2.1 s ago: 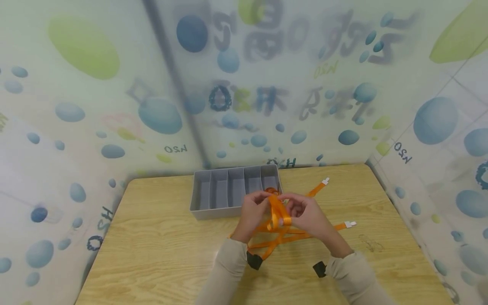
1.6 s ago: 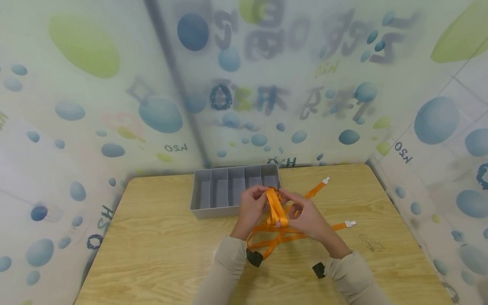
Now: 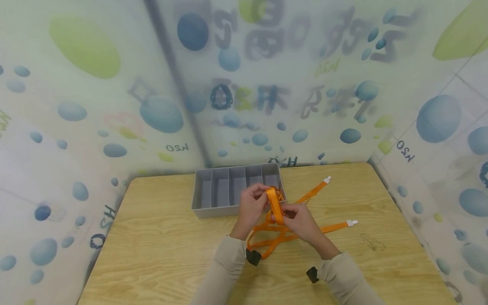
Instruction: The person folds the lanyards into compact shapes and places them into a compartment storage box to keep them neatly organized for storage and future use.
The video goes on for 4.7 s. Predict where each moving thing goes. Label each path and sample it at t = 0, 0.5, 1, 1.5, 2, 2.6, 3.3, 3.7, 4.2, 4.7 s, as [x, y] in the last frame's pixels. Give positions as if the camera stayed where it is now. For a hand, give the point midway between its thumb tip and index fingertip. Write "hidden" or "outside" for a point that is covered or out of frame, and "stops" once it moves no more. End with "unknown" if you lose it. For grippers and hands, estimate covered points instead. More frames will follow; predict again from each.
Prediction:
orange lanyard with white clip: [275, 207] [275, 209] [273, 213] [275, 217] [277, 217] [278, 217] [278, 217] [283, 213] [282, 210] [280, 205]
left hand: [268, 191] [266, 192] [264, 195] [264, 199] [268, 201] [271, 203] [271, 202] [273, 206] [276, 209] [281, 213]
right hand: [268, 215] [270, 220] [268, 224] [270, 228] [271, 225] [272, 223] [268, 222] [276, 216] [276, 212] [273, 210]

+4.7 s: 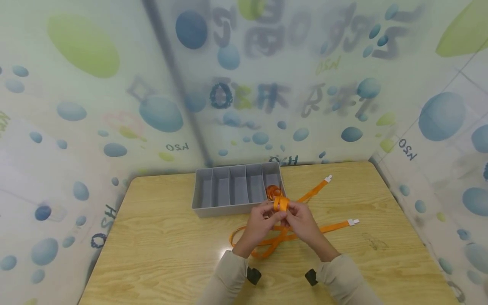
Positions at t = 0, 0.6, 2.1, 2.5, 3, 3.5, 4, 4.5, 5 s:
orange lanyard with white clip: [281, 205] [278, 205] [265, 196] [255, 187] [251, 184] [252, 183] [256, 195] stops
left hand: [281, 212] [278, 213] [265, 202] [256, 192] [251, 187] [251, 188] [253, 185] [254, 186] [262, 197]
right hand: [274, 210] [274, 214] [279, 197] [281, 193] [278, 194] [278, 195] [278, 194] [280, 194] [291, 195]

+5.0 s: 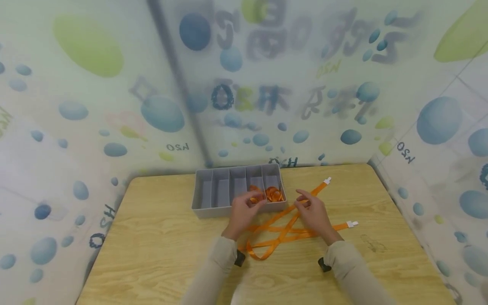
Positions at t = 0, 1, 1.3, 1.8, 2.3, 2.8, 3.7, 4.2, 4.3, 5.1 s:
orange lanyard with white clip: [282, 223] [282, 223] [282, 223] [285, 219] [286, 220] [284, 221] [286, 220] [286, 214] [286, 213] [286, 206]
left hand: [262, 198] [277, 219] [277, 222] [279, 224] [284, 225] [278, 224] [276, 225] [278, 221] [278, 220] [280, 215]
right hand: [291, 196] [299, 204] [298, 207] [294, 207] [291, 209] [291, 212] [292, 213] [292, 206] [292, 204] [289, 194]

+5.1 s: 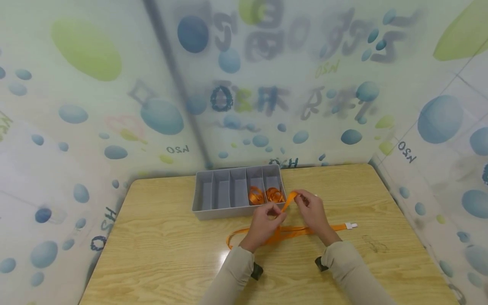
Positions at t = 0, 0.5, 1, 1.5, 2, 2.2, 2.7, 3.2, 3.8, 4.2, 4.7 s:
orange lanyard with white clip: [286, 207] [289, 207] [289, 206] [289, 207] [288, 208] [288, 208] [286, 208] [284, 207] [276, 210] stops
left hand: [280, 216] [284, 213] [282, 212] [283, 215] [283, 213] [283, 210] [285, 213] [281, 213] [267, 196] [264, 190] [266, 189]
right hand: [290, 195] [289, 198] [289, 195] [289, 193] [285, 192] [284, 192] [280, 194] [279, 197] [272, 211] [272, 209] [270, 212]

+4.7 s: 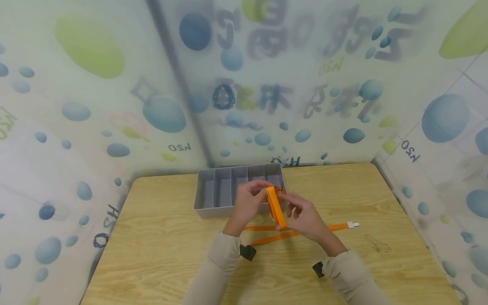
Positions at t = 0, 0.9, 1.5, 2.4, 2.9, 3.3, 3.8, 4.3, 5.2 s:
orange lanyard with white clip: [276, 208] [279, 210] [277, 209] [276, 212] [278, 214] [281, 214] [287, 208] [288, 205] [281, 197]
left hand: [268, 188] [276, 194] [273, 192] [269, 194] [271, 200] [273, 203] [281, 207] stops
right hand: [272, 211] [272, 219] [273, 221] [271, 228] [271, 222] [274, 219] [280, 210] [280, 207] [276, 202]

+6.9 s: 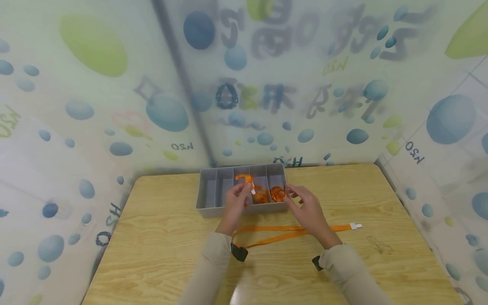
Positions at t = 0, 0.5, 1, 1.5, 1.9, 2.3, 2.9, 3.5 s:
left hand: [248, 186] [240, 186] [239, 188] [239, 185] [239, 181] [248, 186] [263, 200] [274, 220]
right hand: [280, 192] [283, 194] [281, 197] [281, 197] [282, 196] [286, 195] [288, 203] [291, 212]

